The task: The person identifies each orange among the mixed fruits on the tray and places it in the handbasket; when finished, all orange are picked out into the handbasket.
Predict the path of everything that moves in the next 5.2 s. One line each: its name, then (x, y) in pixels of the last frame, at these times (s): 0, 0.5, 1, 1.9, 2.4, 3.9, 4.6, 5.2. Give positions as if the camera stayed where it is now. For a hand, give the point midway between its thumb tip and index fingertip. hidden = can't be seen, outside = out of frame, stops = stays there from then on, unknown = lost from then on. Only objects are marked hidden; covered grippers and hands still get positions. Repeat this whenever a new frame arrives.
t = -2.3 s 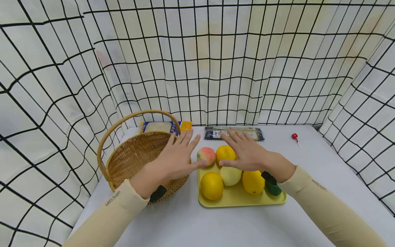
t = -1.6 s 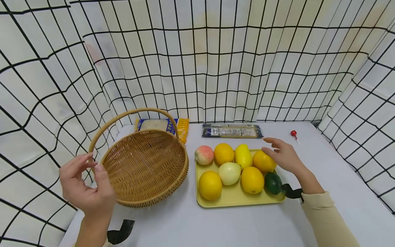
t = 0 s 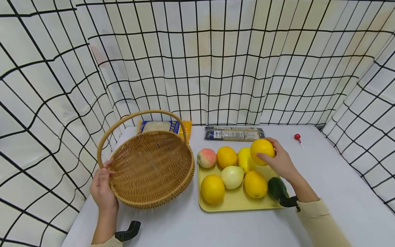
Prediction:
orange: (262, 152) (226, 143) (204, 142) (190, 149) (178, 160) (158, 171) stops
left hand: (104, 170) (105, 173) (105, 175) (104, 175) (112, 174) (115, 173) (111, 172) (110, 171)
right hand: (253, 145) (216, 137) (196, 136) (181, 146) (168, 157) (153, 190) (174, 165) (197, 168)

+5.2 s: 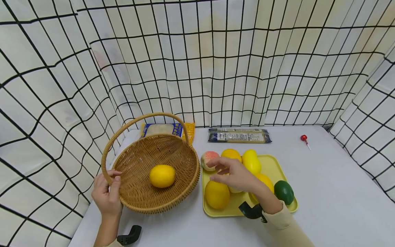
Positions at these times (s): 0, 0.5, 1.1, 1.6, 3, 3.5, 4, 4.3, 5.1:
orange: (217, 194) (217, 194) (216, 194) (215, 194) (212, 197) (212, 188) (195, 171) (184, 172) (169, 190)
left hand: (112, 176) (112, 176) (113, 176) (113, 175) (113, 175) (113, 175) (110, 182) stops
right hand: (201, 172) (205, 182) (206, 189) (206, 192) (201, 194) (200, 186) (185, 170) (174, 170) (158, 188)

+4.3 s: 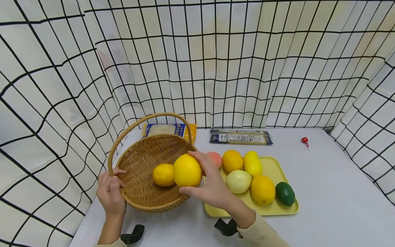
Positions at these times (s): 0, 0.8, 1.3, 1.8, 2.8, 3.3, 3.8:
orange: (188, 172) (171, 189) (172, 193) (170, 182) stops
right hand: (177, 170) (161, 187) (161, 190) (162, 193) (193, 170) (225, 173) (252, 172)

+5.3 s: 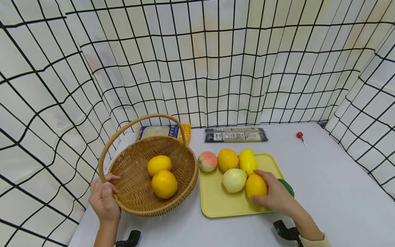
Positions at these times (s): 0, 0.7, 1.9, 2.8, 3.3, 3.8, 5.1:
orange: (257, 187) (264, 177) (220, 173) (174, 176) (157, 184) (146, 189) (146, 189)
right hand: (244, 183) (252, 170) (213, 169) (167, 170) (148, 178) (152, 179) (200, 150)

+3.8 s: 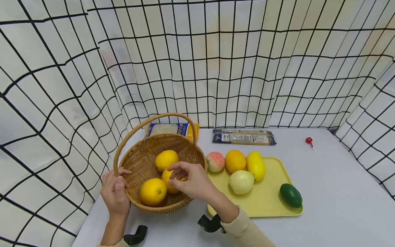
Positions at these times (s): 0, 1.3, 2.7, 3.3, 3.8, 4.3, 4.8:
orange: (235, 161) (235, 161) (235, 162) (234, 161) (236, 148) (217, 151) (196, 167)
right hand: (162, 176) (210, 150) (223, 154) (224, 155) (226, 142) (206, 147) (183, 164)

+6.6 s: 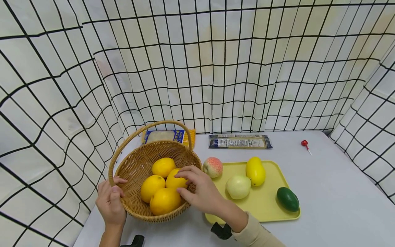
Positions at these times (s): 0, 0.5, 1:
left hand: (112, 192) (112, 190) (106, 183)
right hand: (170, 183) (174, 177) (192, 160)

